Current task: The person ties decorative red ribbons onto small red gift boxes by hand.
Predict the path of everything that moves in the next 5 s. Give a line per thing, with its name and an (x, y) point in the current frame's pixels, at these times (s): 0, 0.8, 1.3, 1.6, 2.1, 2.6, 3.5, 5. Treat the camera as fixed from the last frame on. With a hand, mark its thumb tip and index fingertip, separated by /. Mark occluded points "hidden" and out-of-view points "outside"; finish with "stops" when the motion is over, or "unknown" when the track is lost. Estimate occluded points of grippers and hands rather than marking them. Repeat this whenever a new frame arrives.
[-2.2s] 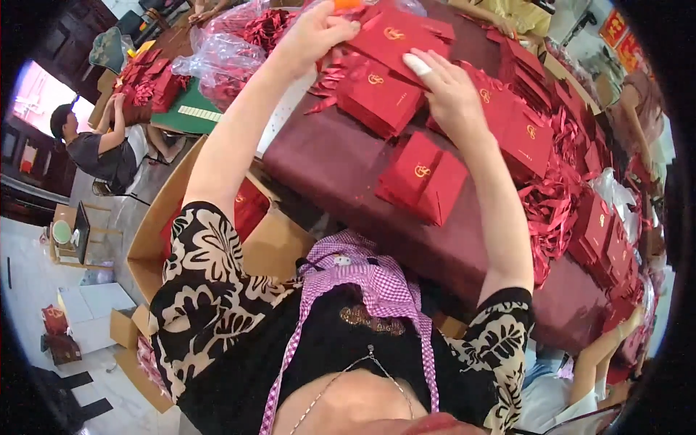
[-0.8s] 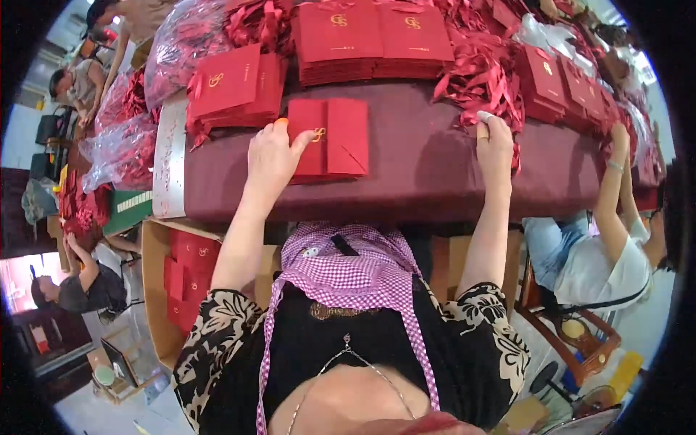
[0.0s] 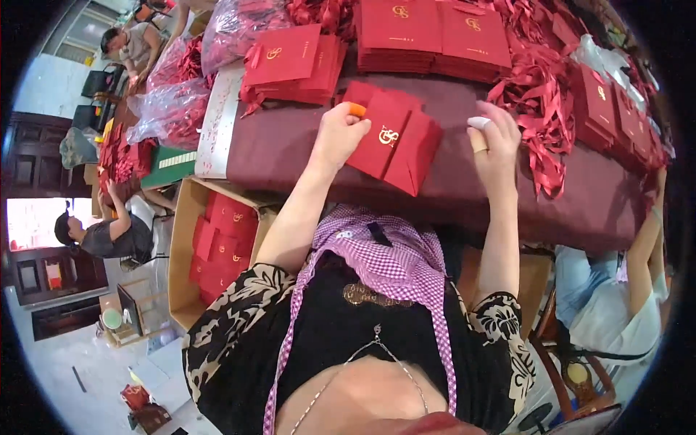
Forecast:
red paper gift bag with gold logo: (394, 141) (391, 158) (395, 166) (399, 172) (398, 176) (396, 178) (398, 179) (422, 185)
red satin ribbon: (500, 100) (465, 103) (463, 105) (465, 106) (462, 107) (459, 111) (464, 111) (476, 102)
left hand: (368, 122)/(364, 116) (378, 139)/(380, 121) (381, 136)/(385, 124) (383, 143)/(389, 131) (381, 148)/(387, 139) (382, 148)/(387, 140) (388, 145)/(387, 136) (408, 143)/(409, 137)
right hand: (471, 127)/(474, 121) (402, 133)/(402, 130) (404, 139)/(407, 134) (408, 141)/(411, 137) (406, 144)/(408, 140) (402, 144)/(407, 142) (400, 142)/(403, 141) (427, 138)/(419, 123)

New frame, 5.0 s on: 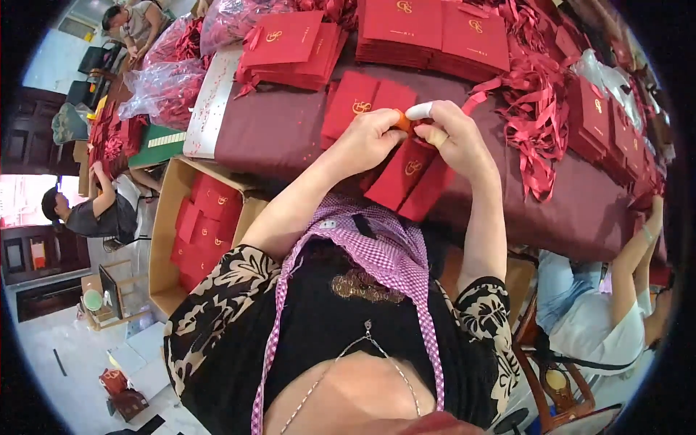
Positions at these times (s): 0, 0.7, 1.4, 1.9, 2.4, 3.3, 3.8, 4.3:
red paper gift bag with gold logo: (413, 176) (398, 174) (403, 169) (407, 139) (410, 138) (412, 131) stops
red satin ribbon: (474, 101) (415, 136) (437, 139) (437, 110) (436, 113) (419, 112) stops
left hand: (402, 134)/(403, 129) (331, 89)/(333, 82) (375, 149)/(370, 142) (374, 129)/(375, 129) (375, 140)/(388, 125) (381, 137)/(387, 123) stops
right hand: (422, 131)/(415, 115) (427, 132)/(427, 127) (471, 129)/(471, 117) (489, 133)/(485, 124) (439, 153)/(439, 141) (399, 148)/(403, 146) (395, 147)/(398, 143) (393, 145)/(399, 147)

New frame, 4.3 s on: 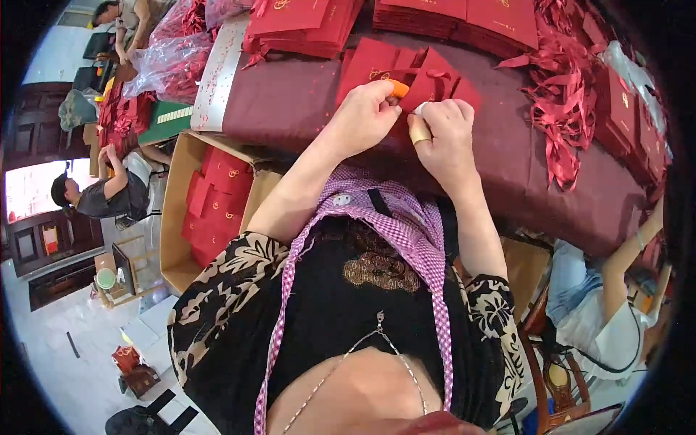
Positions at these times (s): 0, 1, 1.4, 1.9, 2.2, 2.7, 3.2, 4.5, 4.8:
red paper gift bag with gold logo: (435, 102) (431, 104) (433, 103) (432, 106) (428, 112) (427, 114) (434, 107) (431, 115) (428, 115)
red satin ribbon: (444, 83) (434, 85) (437, 83) (435, 85) (433, 87) (432, 86) (438, 86) (427, 91) (425, 90)
left hand: (400, 109)/(406, 94) (396, 111)/(407, 94) (399, 111)/(408, 94) (393, 109)/(398, 94) (391, 113)/(398, 95) (393, 113)/(398, 96) (391, 112)/(396, 99) stops

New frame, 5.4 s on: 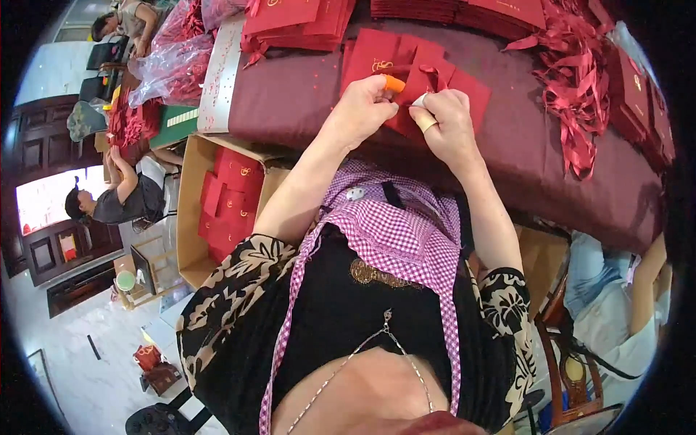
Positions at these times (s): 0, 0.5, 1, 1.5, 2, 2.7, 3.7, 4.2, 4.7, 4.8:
red paper gift bag with gold logo: (437, 102) (440, 101) (441, 99) (441, 101) (437, 105) (442, 102) (441, 100) (439, 105) (433, 142) (432, 148)
red satin ribbon: (433, 77) (438, 76) (434, 77) (434, 78) (435, 75) (437, 77) (441, 76) (439, 78) (417, 98) (409, 106)
left hand: (397, 109)/(403, 89) (398, 105)/(402, 91) (400, 97)/(400, 88) (401, 96)/(401, 86) (397, 109)/(404, 90) (397, 101)/(399, 89) (394, 99)/(402, 87) (404, 106)/(418, 92) (407, 93)/(411, 81) (394, 81)/(397, 65)
right hand: (414, 110)/(422, 114) (415, 109)/(422, 113) (411, 115)/(415, 116) (412, 113)/(417, 115) (420, 107)/(426, 111) (411, 114)/(413, 113) (416, 114)/(424, 108) (423, 116)/(427, 108) (435, 117)/(437, 104) (435, 129)/(437, 119)

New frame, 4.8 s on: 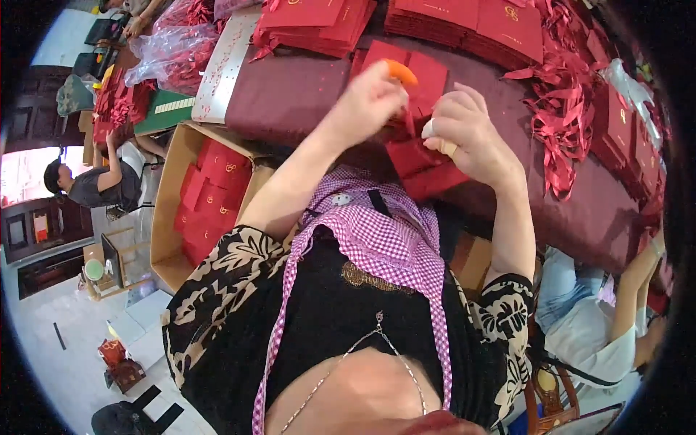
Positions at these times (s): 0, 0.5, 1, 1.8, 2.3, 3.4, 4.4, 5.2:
red paper gift bag with gold logo: (428, 160) (433, 168) (429, 176) (414, 128) (415, 127) (419, 118) (427, 126) (425, 130)
red satin ribbon: (410, 120) (416, 113) (417, 104) (402, 82) (394, 70) (393, 63) stops
red satin ribbon: hidden hidden hidden (546, 113) (514, 127) (510, 114) (513, 114) (516, 113)
left hand: (400, 94)/(404, 79) (369, 94)/(378, 87) (405, 135)/(410, 125) (394, 93)/(395, 84) (398, 98)/(402, 86) (402, 89)/(401, 78) (409, 93)/(416, 84) (412, 94)/(414, 85)
right hand: (433, 143)/(437, 134) (448, 136)/(452, 128) (440, 129)/(425, 120) (513, 119)/(516, 112) (440, 101)/(442, 91) (427, 90)/(430, 88) (434, 93)/(437, 91) (436, 91)/(434, 82)

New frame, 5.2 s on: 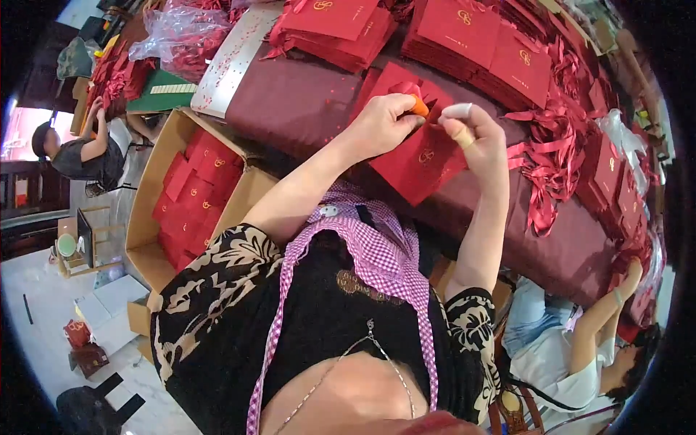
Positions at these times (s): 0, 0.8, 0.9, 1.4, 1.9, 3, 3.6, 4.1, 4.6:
red paper gift bag with gold logo: (425, 158) (424, 161) (425, 160) (416, 132) (405, 130) (412, 122) (427, 121) (429, 117) (437, 117)
red satin ribbon: (406, 88) (398, 104) (401, 101) (395, 77) (379, 79) (381, 74) (391, 76) (391, 80) (394, 81)
red satin ribbon: (513, 154) (473, 173) (471, 171) (469, 158) (475, 137) (459, 103) stops
left hand: (419, 121)/(422, 113) (389, 102)/(388, 91) (403, 132)/(398, 119) (389, 109)/(379, 105) (375, 105)/(366, 103) (376, 105)/(371, 99) (391, 113)/(399, 110) (398, 124)/(407, 116) (404, 126)/(406, 119)
right hand: (443, 122)/(442, 113) (452, 117)/(448, 109) (451, 114)/(446, 105) (478, 169)/(484, 158) (533, 144)/(537, 134) (499, 139)/(499, 128) (477, 153)/(478, 142) (420, 135)/(428, 130) (417, 133)/(424, 134)

